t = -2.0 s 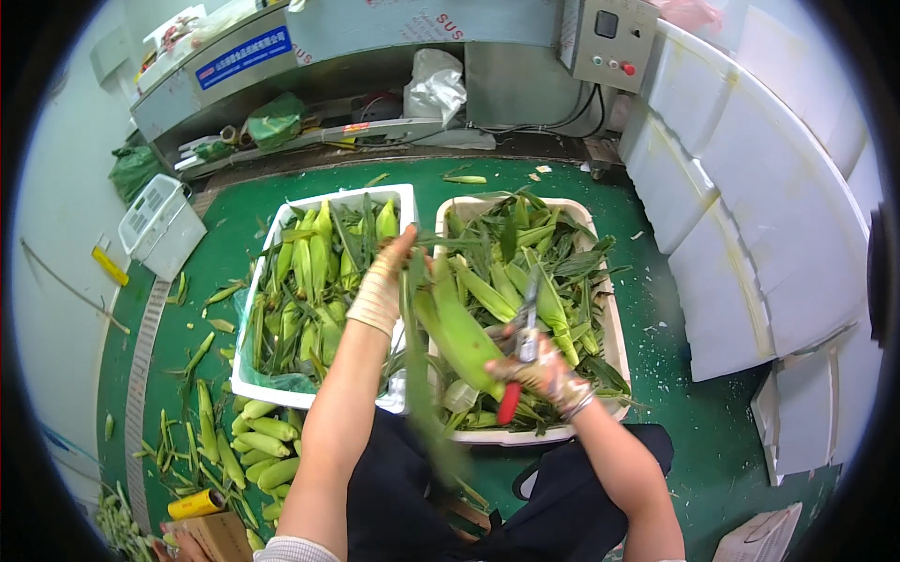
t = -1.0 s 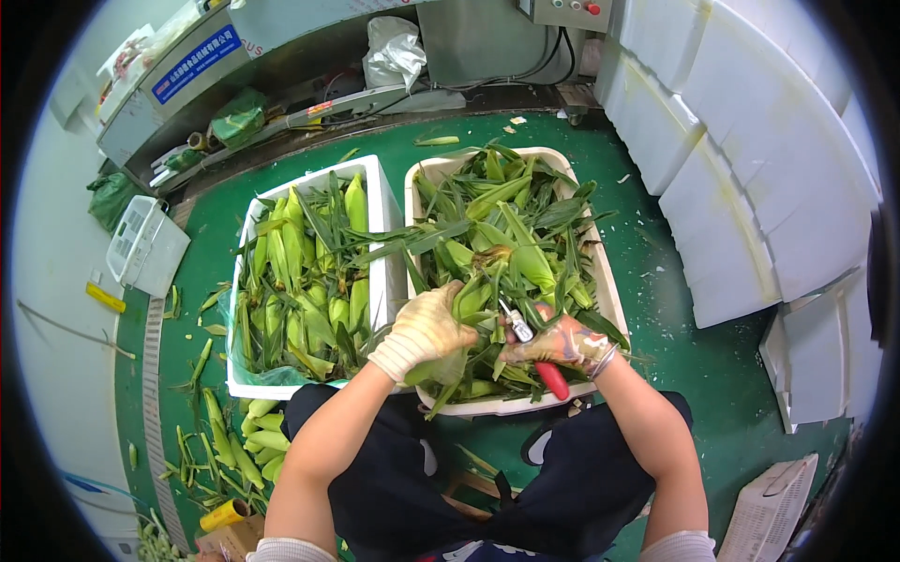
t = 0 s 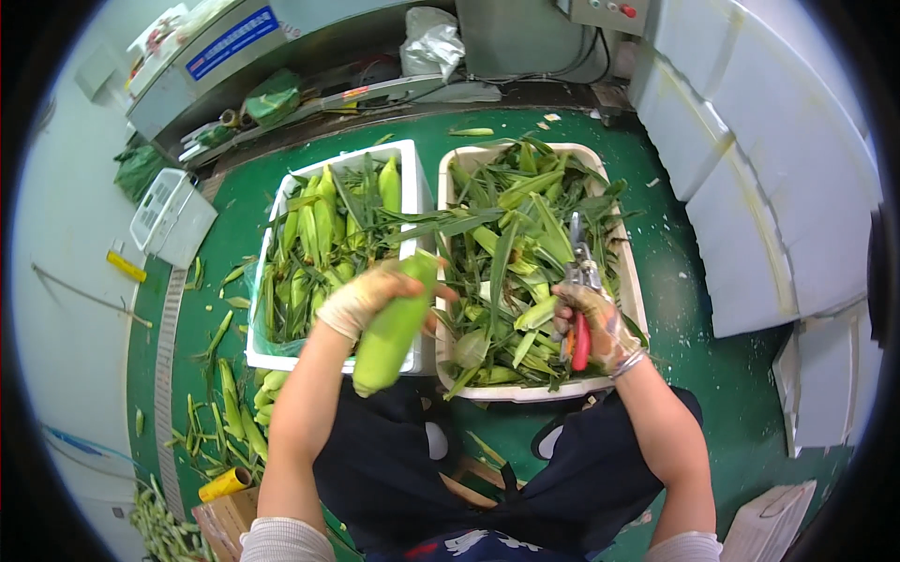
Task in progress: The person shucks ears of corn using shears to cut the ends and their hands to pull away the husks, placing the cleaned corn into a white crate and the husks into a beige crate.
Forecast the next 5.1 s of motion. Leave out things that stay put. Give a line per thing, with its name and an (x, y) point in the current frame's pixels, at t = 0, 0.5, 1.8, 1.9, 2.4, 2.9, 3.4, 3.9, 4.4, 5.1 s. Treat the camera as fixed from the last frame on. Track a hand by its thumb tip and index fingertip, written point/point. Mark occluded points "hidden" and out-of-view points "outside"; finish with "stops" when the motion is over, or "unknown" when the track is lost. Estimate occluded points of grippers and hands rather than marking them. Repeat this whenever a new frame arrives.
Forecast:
red-handled shears: (582, 284) (555, 334) (536, 300) (554, 300) (569, 251) (575, 257) (586, 249) (554, 301) (538, 327) (557, 321)
ear of corn: hidden hidden (461, 271) (478, 260) (468, 281) (470, 275) (435, 289) (519, 260) (463, 273) (463, 311)
left hand: (421, 288)/(444, 270) (231, 358)/(223, 350) (417, 326)/(418, 290) (419, 313)/(425, 276) (414, 296)/(430, 266) (425, 311)/(418, 267) (392, 260)/(388, 268) (425, 206)/(416, 197) (499, 267)/(486, 240) (489, 329)/(481, 294)
right hand: (560, 289)/(560, 302) (527, 358)/(548, 339) (512, 328)/(531, 290) (529, 322)/(547, 286) (559, 287)/(581, 235) (537, 285)/(552, 256) (564, 274)/(600, 238) (513, 309)/(541, 282) (510, 356)/(528, 315) (534, 337)/(545, 342)

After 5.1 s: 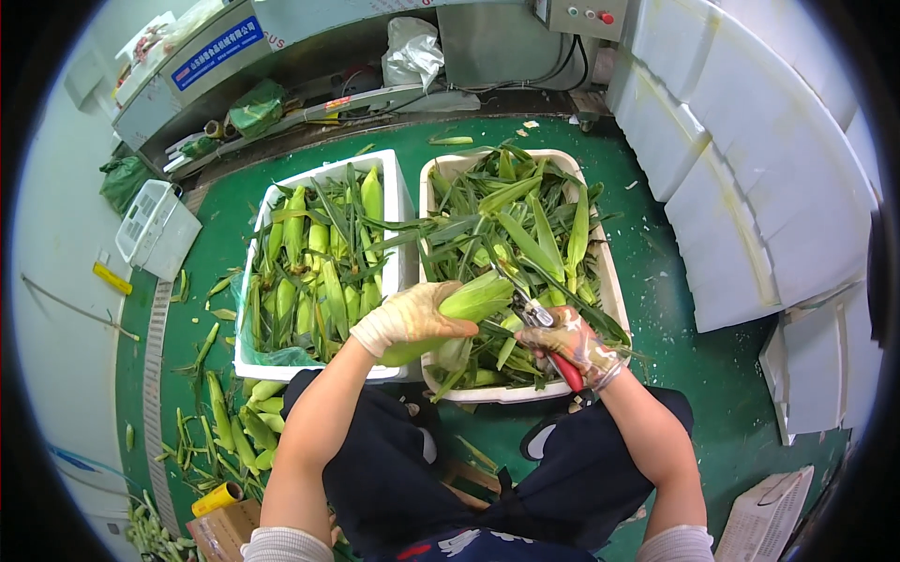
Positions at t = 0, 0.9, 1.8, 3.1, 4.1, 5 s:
red-handled shears: (539, 320) (529, 343) (513, 339) (293, 302) (378, 376) (412, 379)
ear of corn: (447, 315) (242, 391) (261, 482) (233, 392) (290, 371) (380, 410)
left hand: (473, 330)/(464, 298) (250, 391)/(241, 372) (218, 450)/(225, 453) (174, 354)/(198, 286) (210, 275)/(224, 252) (380, 410)/(385, 375)
right hand: (517, 337)/(528, 342) (525, 373)/(541, 333) (514, 368)/(523, 332) (268, 345)/(273, 314) (342, 423)/(364, 359) (389, 396)/(399, 369)

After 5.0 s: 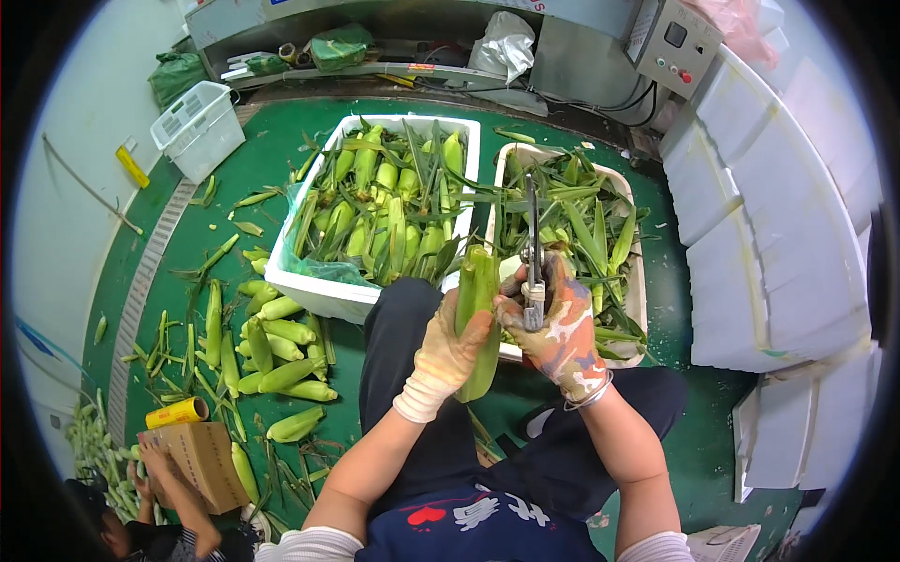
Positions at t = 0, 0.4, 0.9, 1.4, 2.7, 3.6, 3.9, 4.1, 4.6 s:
red-handled shears: (533, 288) (567, 290) (631, 308) (606, 290) (567, 271) (591, 280) (587, 283) (586, 291) (587, 293)
ear of corn: (477, 320) (481, 332) (335, 240) (257, 379) hidden hidden hidden hidden hidden
ear of corn: hidden hidden hidden hidden (506, 193) (540, 243) (540, 246) (539, 252) (539, 264)
left hand: (490, 314)/(483, 293) (474, 314)/(499, 300) (294, 205)/(299, 208) (237, 345)/(239, 352) (478, 222)/(482, 200) (511, 273)/(518, 237) (511, 270)/(516, 234) (508, 278)/(520, 250) (513, 305)/(520, 271)
right hand: (503, 302)/(526, 277) (524, 299)/(539, 278) (607, 307)/(611, 298) (586, 296)/(598, 284) (547, 281)/(573, 252) (570, 294)/(593, 264) (573, 295)/(594, 285) (580, 301)/(595, 294) (582, 289)/(594, 280)

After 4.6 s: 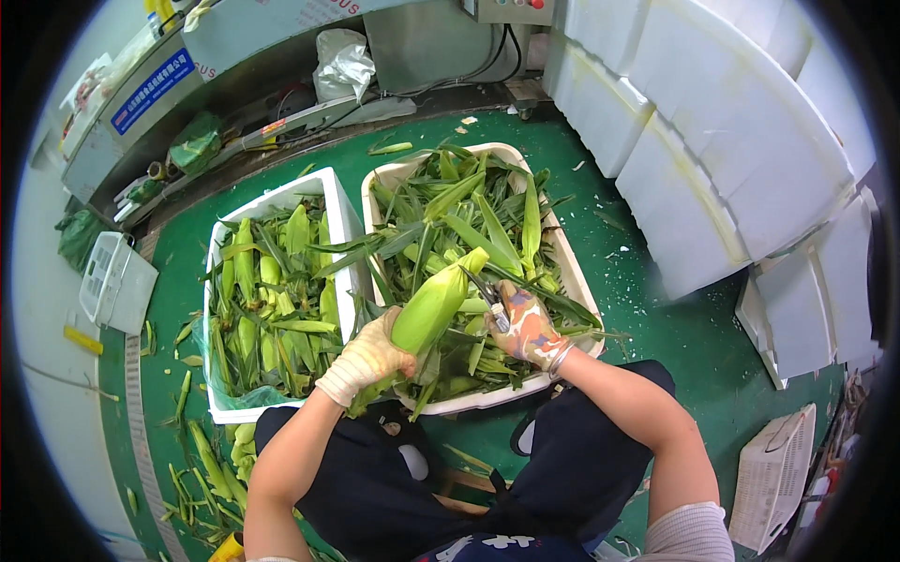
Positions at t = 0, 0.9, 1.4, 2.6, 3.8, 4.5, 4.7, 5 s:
red-handled shears: (498, 315) (530, 212) (488, 299) (482, 332) hidden hidden (501, 198) (488, 250)
ear of corn: (427, 312) (403, 301) (441, 283) (313, 349) hidden hidden hidden hidden
ear of corn: (297, 233) (297, 233) (297, 233) (297, 233) (297, 233) (279, 247) (257, 220) (362, 212)
left hand: (415, 372)/(412, 326) (374, 342)/(385, 295) (376, 248)/(363, 214) (279, 304)/(340, 309) (205, 392)/(200, 384) (282, 257)/(269, 262) (260, 249)/(273, 233) (381, 263)/(367, 228)
right hand: (490, 314)/(500, 296) (517, 216)/(531, 204) (455, 325)/(468, 293) (452, 364)/(470, 316) (459, 216)/(457, 205) (501, 235)/(514, 228) (498, 220)/(512, 181) (468, 281)/(496, 223)

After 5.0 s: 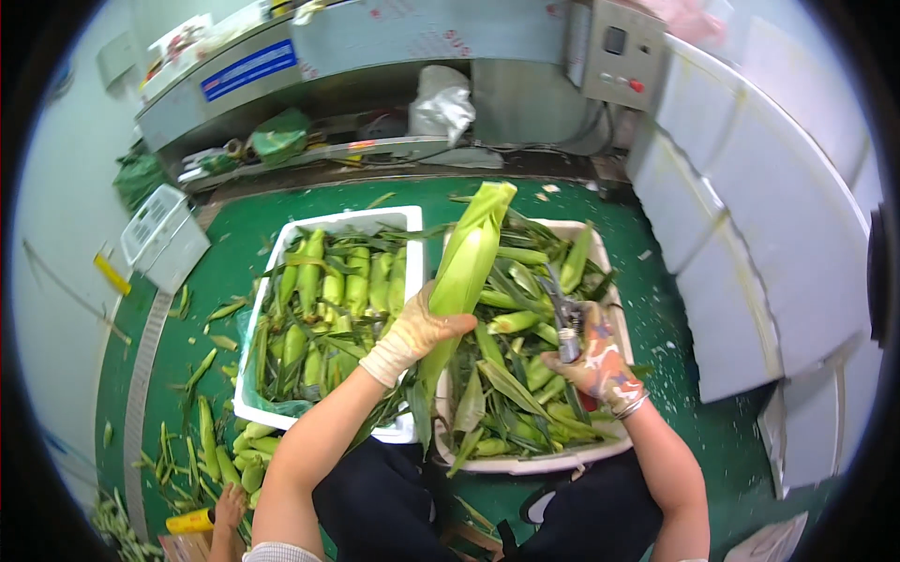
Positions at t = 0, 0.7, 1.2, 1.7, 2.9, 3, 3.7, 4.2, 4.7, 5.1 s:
red-handled shears: (568, 337) (588, 383) (603, 365) (585, 374) (536, 425) (543, 395) (480, 429) (523, 419) (526, 423) (505, 398)
ear of corn: (463, 274) (511, 341) (566, 314) (481, 322) (480, 410) (482, 421) (431, 382) (224, 460) hidden hidden
ear of corn: (311, 270) (311, 270) (311, 270) (311, 270) (311, 270) (311, 270) (311, 270) (311, 270) (314, 266) (364, 285)
left hand: (472, 329)/(460, 288) (465, 373)/(473, 321) (539, 338)/(541, 287) (498, 336)/(479, 316) (468, 360)/(505, 380) (476, 361)/(508, 393) (421, 339)/(436, 322) (202, 408)/(199, 408) (326, 293)/(314, 296) (337, 346)/(342, 319)
right hand: (544, 362)/(579, 313) (584, 392)/(594, 385) (569, 377)/(585, 350) (576, 389)/(590, 378) (519, 461)/(512, 428) (515, 418)/(523, 407) (457, 452)/(488, 398) (496, 436)/(523, 401) (506, 442)/(534, 403) (480, 415)/(511, 370)

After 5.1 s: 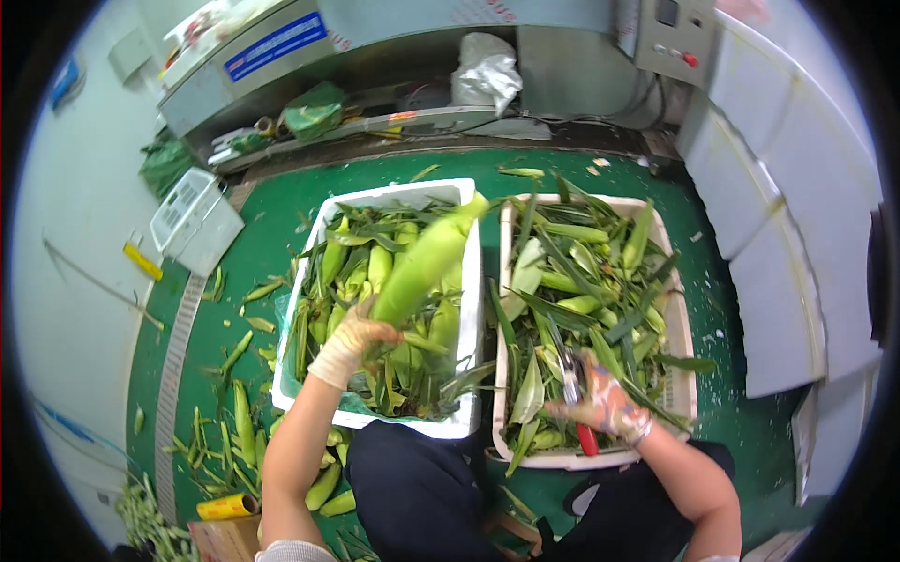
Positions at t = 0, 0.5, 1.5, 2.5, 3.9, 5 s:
red-handled shears: (572, 391) (625, 376) (599, 391) (649, 374) (608, 398) (578, 408)
ear of corn: (422, 267) (533, 342) (546, 371) (518, 383) hidden hidden
left hand: (391, 335)/(395, 304) (478, 403)/(480, 357) (520, 349)/(561, 315) (564, 387)/(541, 355) (346, 315)/(342, 313) (402, 337)/(386, 291)
right hand: (547, 410)/(578, 360) (602, 407)/(616, 364) (574, 424)/(603, 364) (624, 396)/(629, 394) (597, 411)/(599, 405) (551, 430)/(584, 376)

